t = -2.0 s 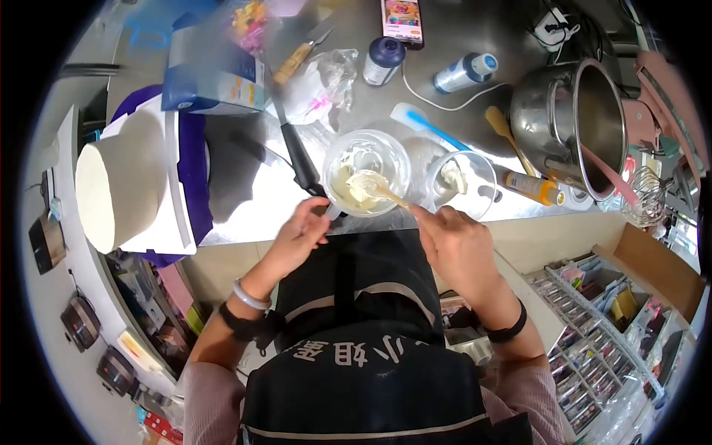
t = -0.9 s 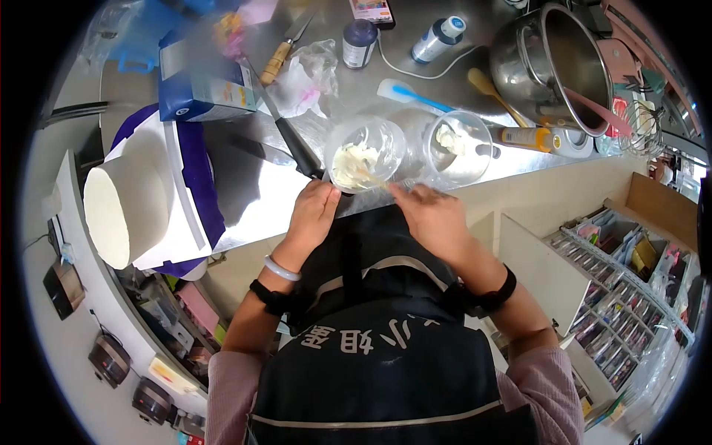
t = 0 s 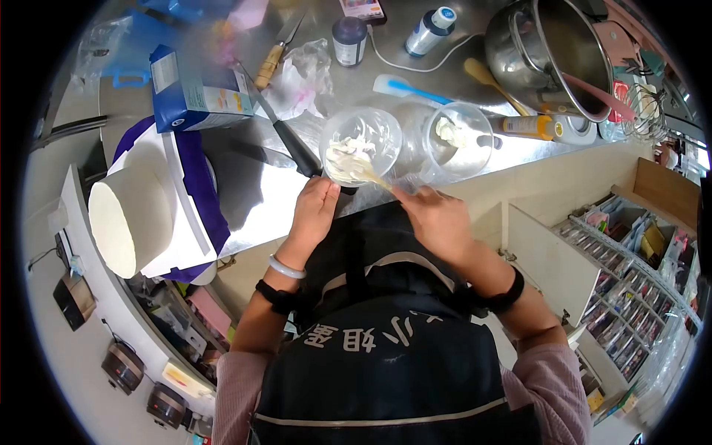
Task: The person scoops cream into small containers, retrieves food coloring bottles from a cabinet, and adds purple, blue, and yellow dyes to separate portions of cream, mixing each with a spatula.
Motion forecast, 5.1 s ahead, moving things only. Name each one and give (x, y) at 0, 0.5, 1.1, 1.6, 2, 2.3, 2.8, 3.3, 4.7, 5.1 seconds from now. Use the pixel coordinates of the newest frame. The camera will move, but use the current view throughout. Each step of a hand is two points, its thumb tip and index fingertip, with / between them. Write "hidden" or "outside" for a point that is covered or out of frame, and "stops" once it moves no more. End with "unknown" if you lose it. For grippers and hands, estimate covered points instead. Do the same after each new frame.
white spatula with pale yellow handle: (373, 176) (375, 178) (420, 169) (503, 147) (513, 156) (549, 121) (397, 174) (398, 158) (438, 183) (412, 208)
blue food coloring bottle: (426, 34) (426, 34) (426, 34) (426, 34) (426, 41) (409, 126) (371, 229) (375, 221) (342, 211) (340, 209)
small white bottle cap with blue label: (444, 17) (444, 17) (444, 17) (444, 17) (432, 24) (448, 99) (394, 213) (401, 202) (436, 210) (428, 214)
left hand: (338, 183)/(334, 189) (338, 178)/(335, 185) (347, 174)/(347, 178) (426, 43)/(405, 4) (442, 54)/(420, 24) (432, 154)/(415, 87) (386, 256)/(381, 213) (387, 236)/(377, 196) (353, 218)/(353, 188) (347, 203)/(352, 199)
right hand: (414, 198)/(404, 180) (412, 206)/(405, 187) (472, 226)/(467, 198) (531, 200)/(518, 180) (526, 198)/(516, 186) (493, 176)/(494, 156) (402, 222)/(399, 199) (405, 209)/(400, 180) (438, 222)/(434, 195) (431, 227)/(429, 206)

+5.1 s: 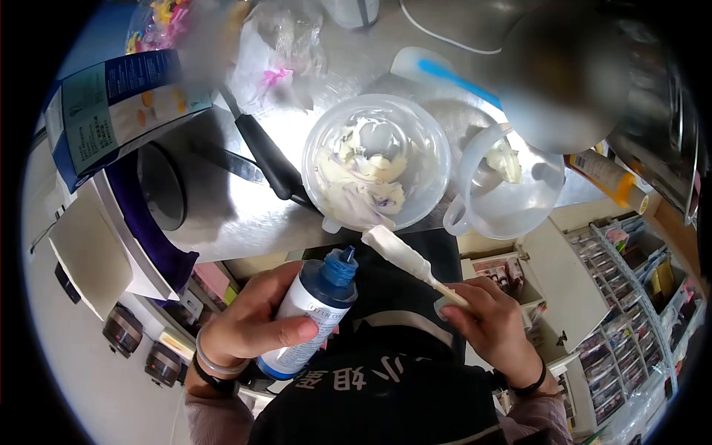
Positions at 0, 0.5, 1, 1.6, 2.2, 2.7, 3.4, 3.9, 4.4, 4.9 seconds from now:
white spatula with pale yellow handle: (425, 276) (416, 271) (413, 272) (413, 274) (414, 279) (428, 285) (497, 310) (516, 312) (502, 331) (531, 297)
blue food coloring bottle: (307, 317) (306, 305) (302, 304) (303, 307) (306, 312) (300, 332) (505, 2) (497, 1) stops
small white bottle cap with blue label: (443, 307) (441, 300) (441, 295) (442, 297) (444, 300) (455, 312) (506, 358) (497, 371) (485, 386) (507, 362)
blue cream carton: (125, 111) (125, 111) (125, 111) (125, 111) (125, 111) (125, 111) (125, 111) (125, 111) (107, 92) (200, 282)
left hand: (315, 326)/(334, 276) (309, 312)/(331, 265) (305, 306)/(329, 274) (306, 311)/(332, 278) (311, 316)/(331, 280) (308, 349)/(325, 292) (545, 43)/outside unknown
right hand: (443, 309)/(448, 281) (444, 301)/(446, 278) (445, 298)/(446, 273) (446, 300)/(447, 274) (448, 302)/(449, 278) (455, 312)/(459, 287) (501, 349)/(506, 330) (509, 351)/(509, 333) (493, 370)/(497, 348) (514, 346)/(517, 319)

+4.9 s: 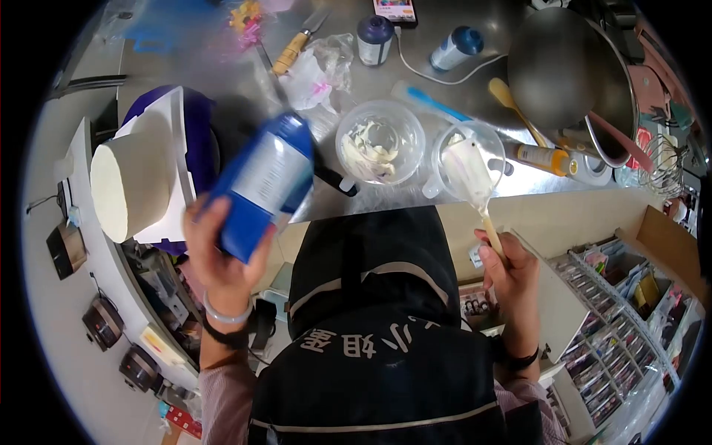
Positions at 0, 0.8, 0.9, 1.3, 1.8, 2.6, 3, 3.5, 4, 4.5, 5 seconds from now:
clear measuring cup of lavender-tinted cream: (379, 142) (379, 142) (379, 142) (379, 142) (379, 142) (379, 142) (379, 142) (379, 142) (387, 146) (381, 156) (376, 161)
white spatula with pale yellow handle: (482, 208) (476, 211) (476, 211) (472, 211) (469, 208) (445, 163) (421, 153) (419, 172) (402, 184) (385, 188) (383, 195)
small white bottle cap with blue label: (476, 256) (474, 255) (473, 255) (471, 256) (467, 252) (434, 224) (394, 214) (286, 131) stops
blue cream carton: (260, 185) (318, 213) (319, 212) (318, 212) (239, 176) (220, 68) stops
left hand: (260, 221)/(216, 196) (304, 240)/(320, 204) (304, 238)/(320, 203) (304, 238)/(320, 203) (229, 199)/(178, 188) (372, 212)/(376, 207) (394, 239)/(391, 194) (288, 133)/(272, 120) (357, 181)/(360, 191) (345, 184)/(341, 187) (342, 191)/(340, 195)
right hand: (479, 247)/(478, 231) (477, 245)/(476, 232) (477, 245)/(475, 232) (476, 244)/(473, 232) (470, 244)/(468, 231) (442, 217)/(436, 199) (409, 199)/(394, 190) (450, 209)/(442, 186) (445, 215)/(432, 194) (414, 215)/(407, 197) (403, 224)/(398, 206)

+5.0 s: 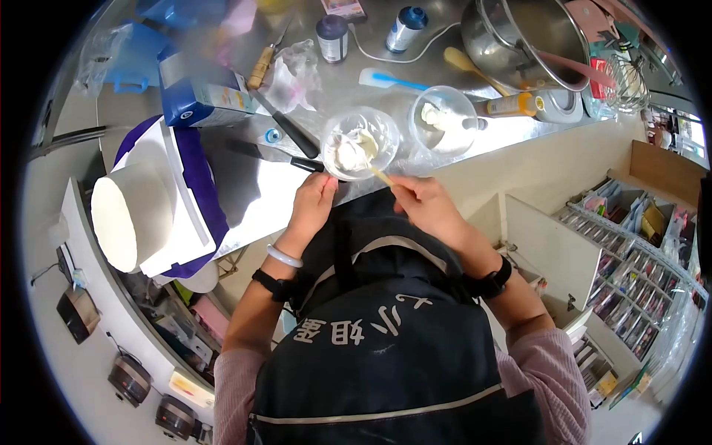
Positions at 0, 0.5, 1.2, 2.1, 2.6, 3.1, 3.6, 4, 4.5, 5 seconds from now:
white spatula with pale yellow handle: (373, 168) (369, 158) (364, 164) (380, 160) (366, 165) (363, 163) (374, 162) (366, 173) (364, 155) (378, 164)
right hand: (397, 190)/(389, 175) (404, 185)/(394, 168) (400, 184)/(391, 172) (412, 180)/(402, 167) (391, 193)/(383, 181) (401, 181)/(391, 166) (406, 176)/(399, 163) (393, 199)/(382, 187) (392, 182)/(384, 168) (401, 182)/(393, 180)

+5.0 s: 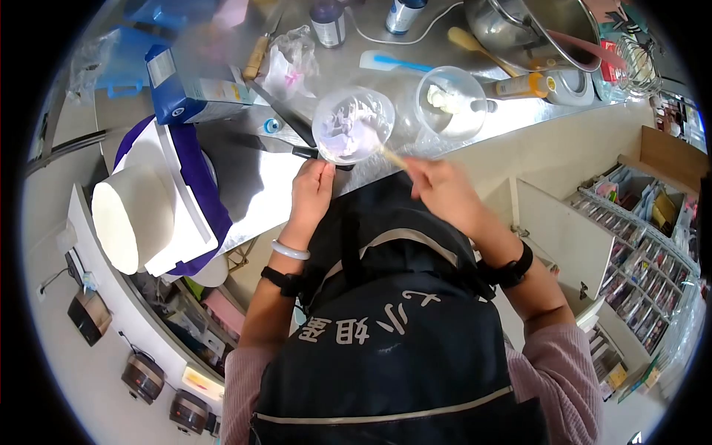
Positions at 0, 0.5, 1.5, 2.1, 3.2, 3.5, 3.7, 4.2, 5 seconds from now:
white spatula with pale yellow handle: (382, 150) (374, 151) (362, 142) (370, 140) (370, 144) (385, 134) (357, 146) (368, 151) (386, 136)
right hand: (407, 168)/(398, 167) (412, 174)/(399, 153) (407, 138)/(393, 132) (407, 161)/(389, 143) (410, 161)/(398, 148) (410, 158)/(404, 149) (399, 177)/(387, 161) (406, 169)/(398, 155) (411, 164)/(402, 154)

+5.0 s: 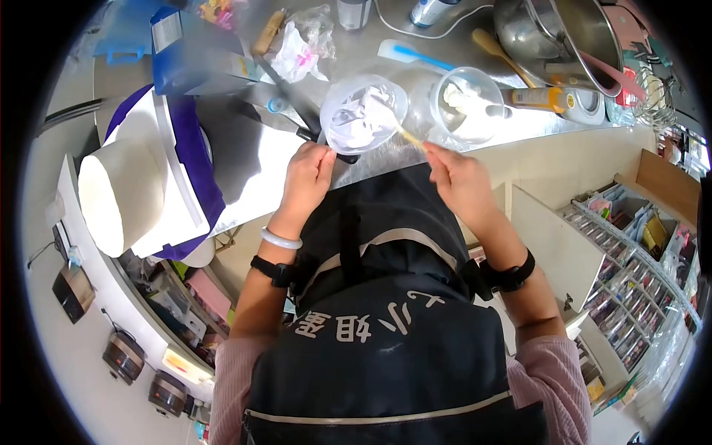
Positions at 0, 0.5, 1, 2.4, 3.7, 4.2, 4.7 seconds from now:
white spatula with pale yellow handle: (400, 130) (372, 138) (387, 138) (366, 134) (373, 144) (383, 144) (375, 130)
right hand: (423, 163)/(415, 151) (415, 162)/(407, 147) (422, 167)/(415, 146) (404, 172)/(394, 154) (416, 170)/(407, 153) (420, 172)/(411, 152) (425, 160)/(407, 140)

